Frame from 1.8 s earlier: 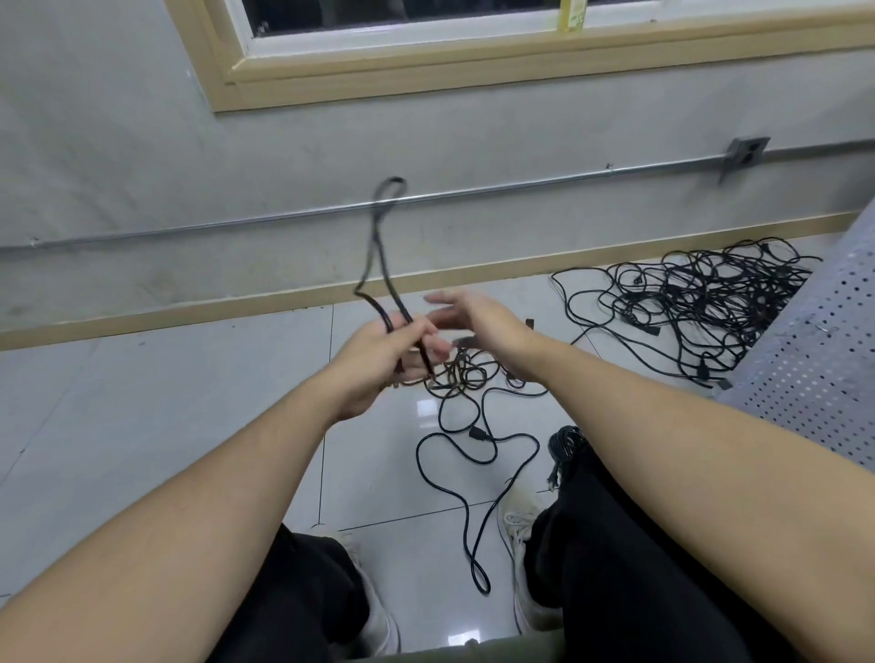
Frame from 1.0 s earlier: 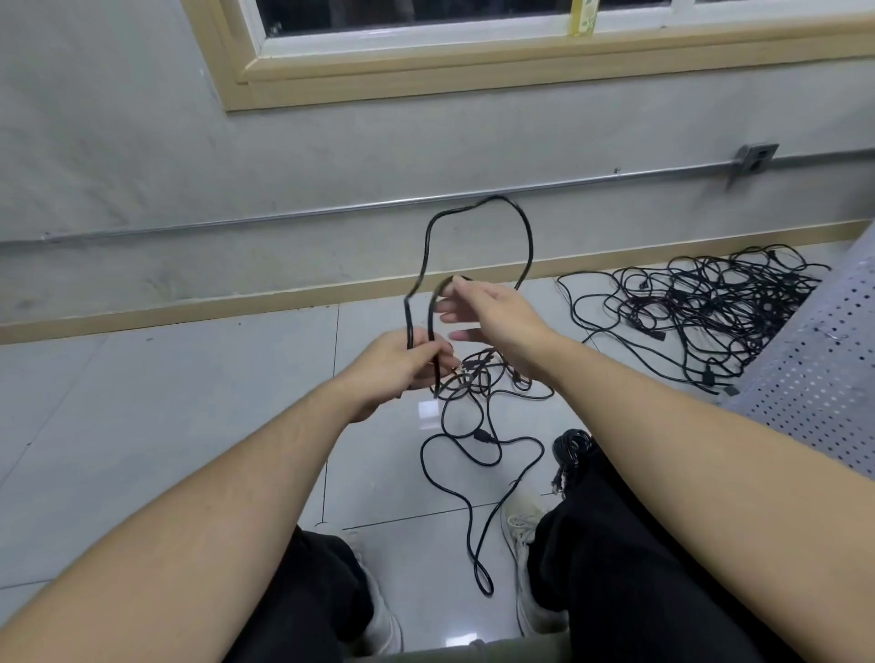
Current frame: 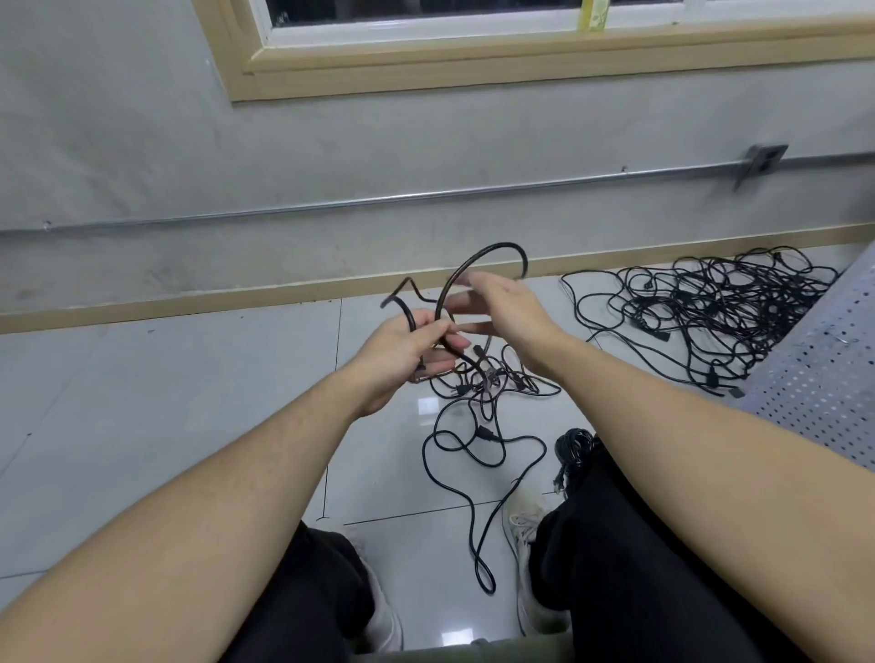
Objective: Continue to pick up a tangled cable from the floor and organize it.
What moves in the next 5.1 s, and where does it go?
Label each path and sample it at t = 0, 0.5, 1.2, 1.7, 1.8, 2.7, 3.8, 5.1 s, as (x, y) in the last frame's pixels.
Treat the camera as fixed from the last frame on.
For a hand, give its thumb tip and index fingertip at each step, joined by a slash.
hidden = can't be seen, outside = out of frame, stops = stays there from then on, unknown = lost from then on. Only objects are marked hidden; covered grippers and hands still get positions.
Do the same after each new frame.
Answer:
black power cable: (443, 301) (394, 282) (416, 337) (390, 290) (393, 290) (431, 342) (475, 325) (491, 349)
left hand: (446, 323)/(454, 334) (357, 273)/(375, 276) (449, 318)/(451, 341) (357, 286)/(367, 313) (354, 289)/(369, 312) (439, 311)/(433, 330) (460, 330)/(464, 350) (494, 335)/(497, 351)
right hand: (467, 275)/(445, 282) (486, 326)/(478, 321) (454, 319)/(453, 318) (498, 341)/(517, 356) (494, 330)/(511, 347) (478, 343)/(489, 300) (508, 299)/(504, 320) (525, 265)/(512, 286)

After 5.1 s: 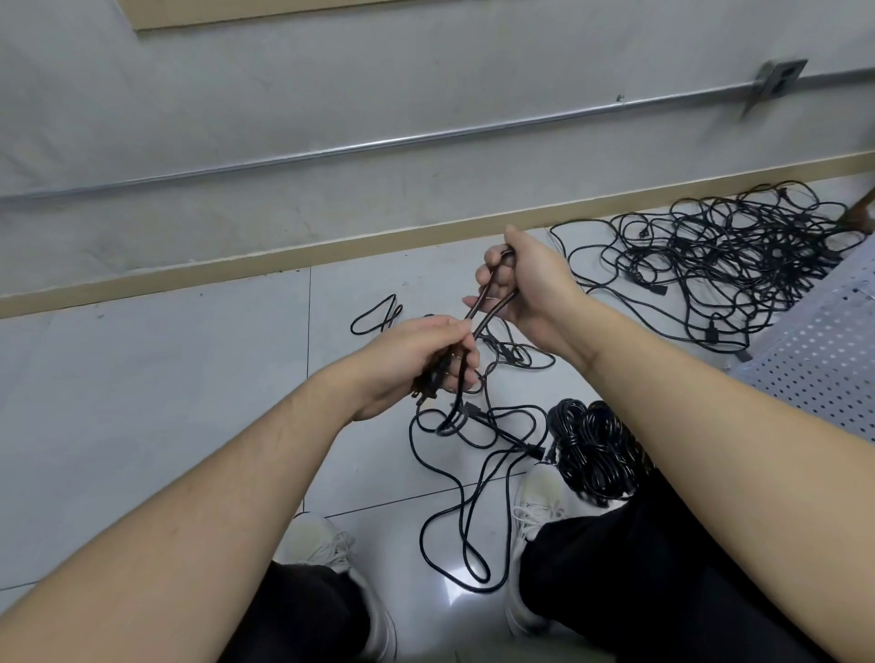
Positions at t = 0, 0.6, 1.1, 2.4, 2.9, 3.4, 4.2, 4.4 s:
black power cable: (465, 342) (455, 341) (394, 327) (418, 345) (455, 306) (453, 309) (486, 327) (488, 333)
left hand: (467, 325)/(471, 347) (468, 317)/(465, 338) (374, 264)/(383, 286) (395, 275)/(404, 295) (471, 313)/(476, 302) (459, 311)/(479, 312) (501, 339)/(491, 306) (507, 346)/(495, 312)
right hand: (503, 231)/(487, 261) (509, 219)/(473, 262) (438, 386)/(453, 391) (469, 280)/(495, 291) (476, 256)/(502, 260) (475, 242)/(485, 266) (510, 221)/(506, 249) (502, 223)/(500, 246)

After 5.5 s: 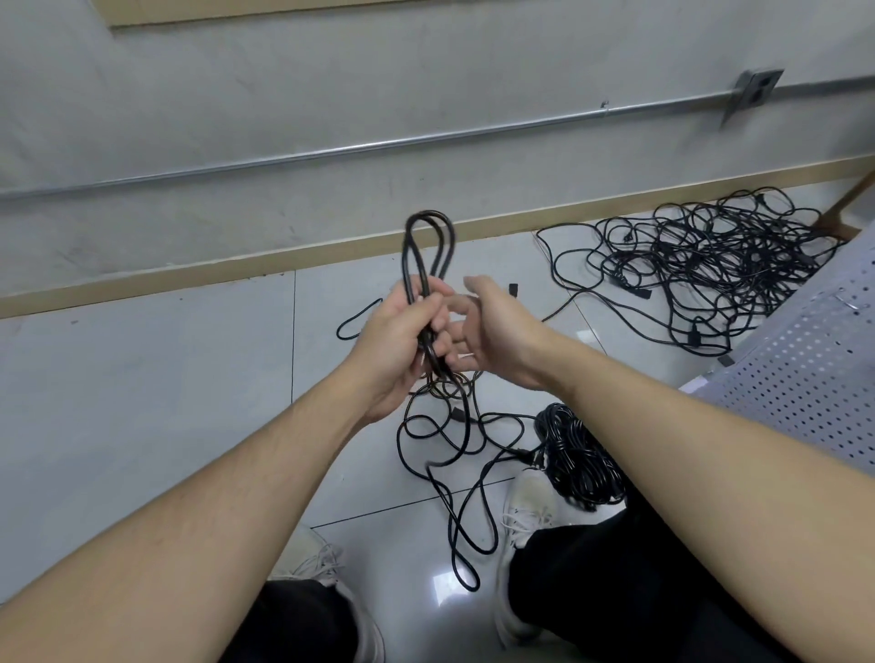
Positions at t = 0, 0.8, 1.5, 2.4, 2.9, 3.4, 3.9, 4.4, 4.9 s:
black power cable: (428, 321) (351, 302) (432, 329) (424, 309) (440, 310) (453, 329) (451, 323) (346, 283) (292, 282)
left hand: (438, 300)/(449, 294) (347, 287)/(362, 281) (462, 336)/(443, 348) (435, 293)/(435, 352) (457, 304)/(467, 338) (492, 376)/(450, 359) (484, 333)/(495, 330) (368, 262)/(374, 255) (314, 257)/(319, 266)
right hand: (460, 285)/(429, 320) (430, 319)/(429, 331) (435, 311)/(481, 322) (507, 244)/(497, 259) (491, 242)/(475, 277) (493, 236)/(515, 272) (506, 238)/(475, 278) (427, 369)/(460, 383) (446, 363)/(474, 369)

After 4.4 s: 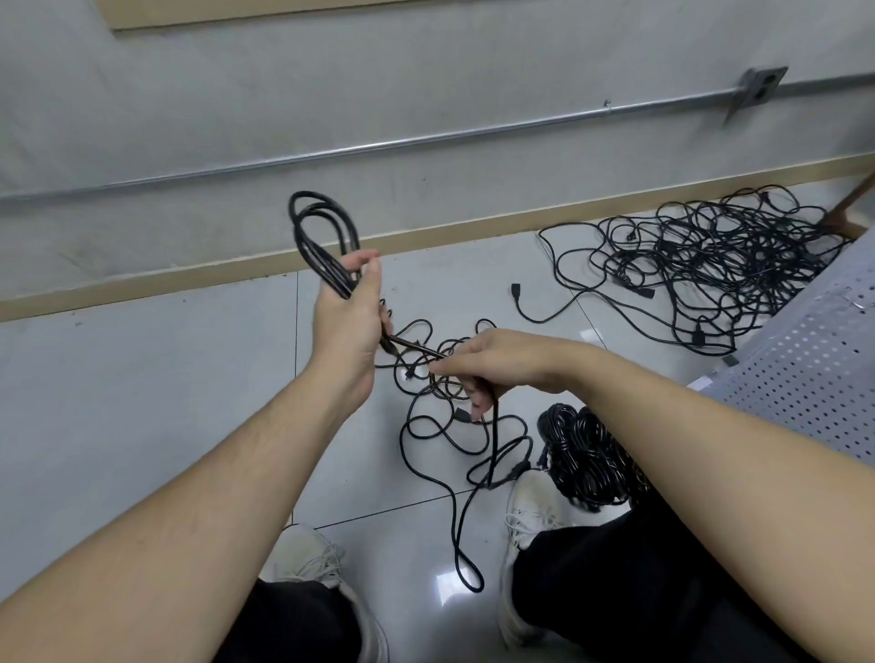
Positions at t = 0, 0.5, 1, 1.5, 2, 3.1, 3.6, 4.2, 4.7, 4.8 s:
black power cable: (349, 284) (295, 284) (415, 310) (417, 308) (457, 318) (391, 298) (351, 295) (448, 334) (456, 369) (458, 381)
left hand: (370, 263)/(376, 257) (316, 259)/(321, 267) (432, 294)/(437, 339) (434, 303)/(426, 343) (479, 324)/(469, 365) (408, 255)/(409, 301) (382, 280)/(361, 327) (476, 346)/(463, 375) (464, 392)/(462, 429) (476, 410)/(455, 440)
right hand: (430, 371)/(463, 384) (449, 364)/(477, 370) (471, 282)/(469, 302) (482, 278)/(502, 306) (496, 238)/(500, 259) (428, 327)/(399, 375) (435, 382)/(447, 383) (470, 338)/(527, 340) (474, 336)/(496, 325) (474, 338)/(493, 323)

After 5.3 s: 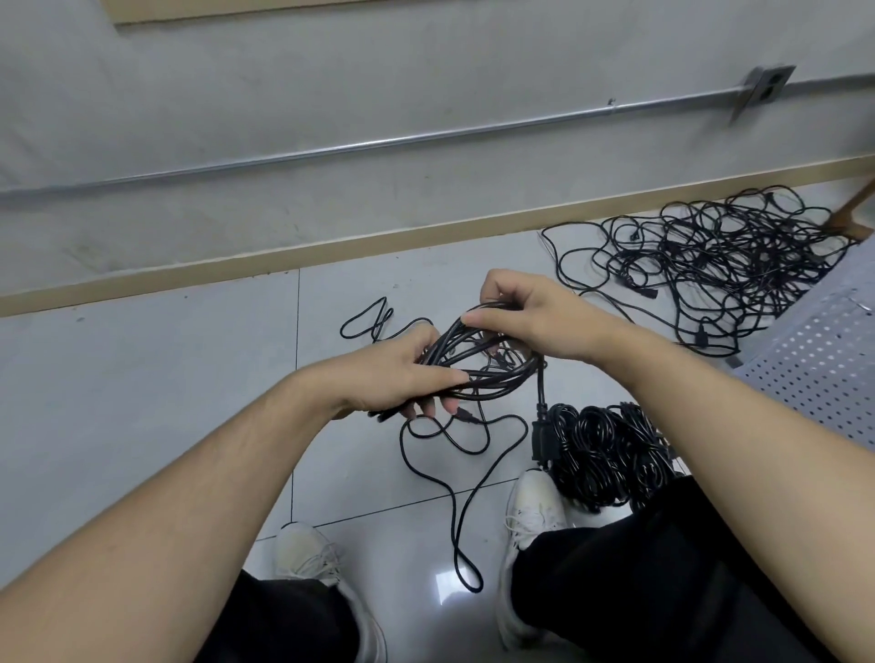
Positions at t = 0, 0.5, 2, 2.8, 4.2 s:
black power cable: (458, 366) (479, 375) (449, 352) (461, 326) (433, 297)
left hand: (467, 376)/(450, 370) (479, 398)/(463, 387) (445, 331)/(424, 361) (435, 325)/(414, 357) (417, 282)/(400, 314)
right hand: (464, 318)/(496, 315) (484, 328)/(493, 329) (454, 336)/(466, 342) (455, 346)/(453, 369) (441, 288)/(437, 305)

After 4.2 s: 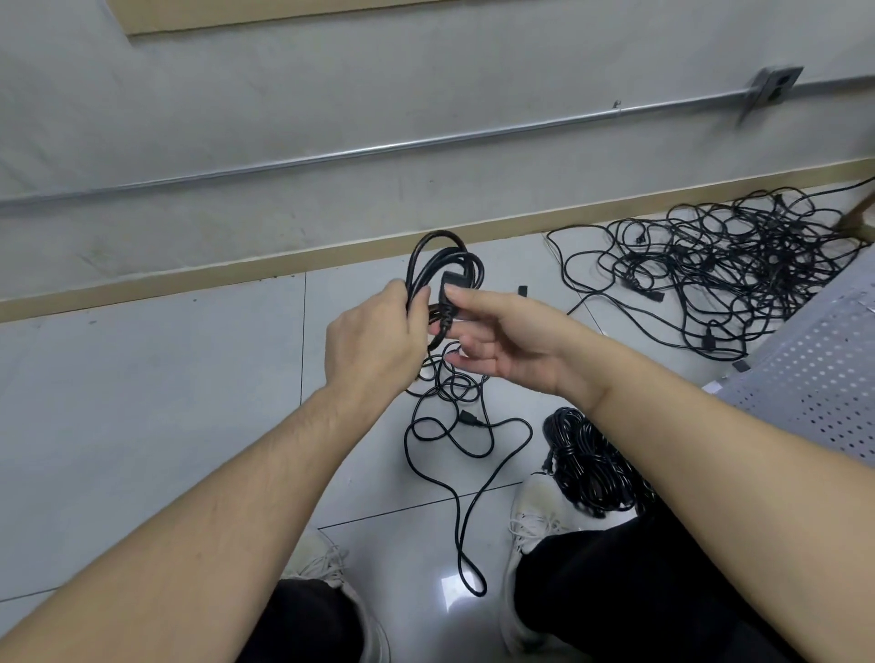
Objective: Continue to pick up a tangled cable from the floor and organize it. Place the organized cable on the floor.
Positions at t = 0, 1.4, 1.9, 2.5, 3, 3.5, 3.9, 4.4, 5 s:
black power cable: (435, 301) (452, 324) (461, 331) (512, 316) (584, 378) (617, 435) (617, 427) (627, 424) (627, 424)
left hand: (419, 285)/(402, 318) (488, 336)/(468, 333) (490, 339)/(454, 362) (548, 347)/(536, 324) (597, 380)/(587, 376) (622, 437)/(617, 444) (601, 415)/(589, 418) (491, 437)/(488, 432) (464, 448)/(465, 441)
right hand: (442, 291)/(439, 309) (485, 276)/(489, 285) (495, 278)/(504, 288) (528, 308)/(521, 323) (612, 371)/(606, 377) (639, 450)/(642, 437) (652, 424)/(649, 414) (547, 425)/(541, 414) (504, 432)/(493, 418)

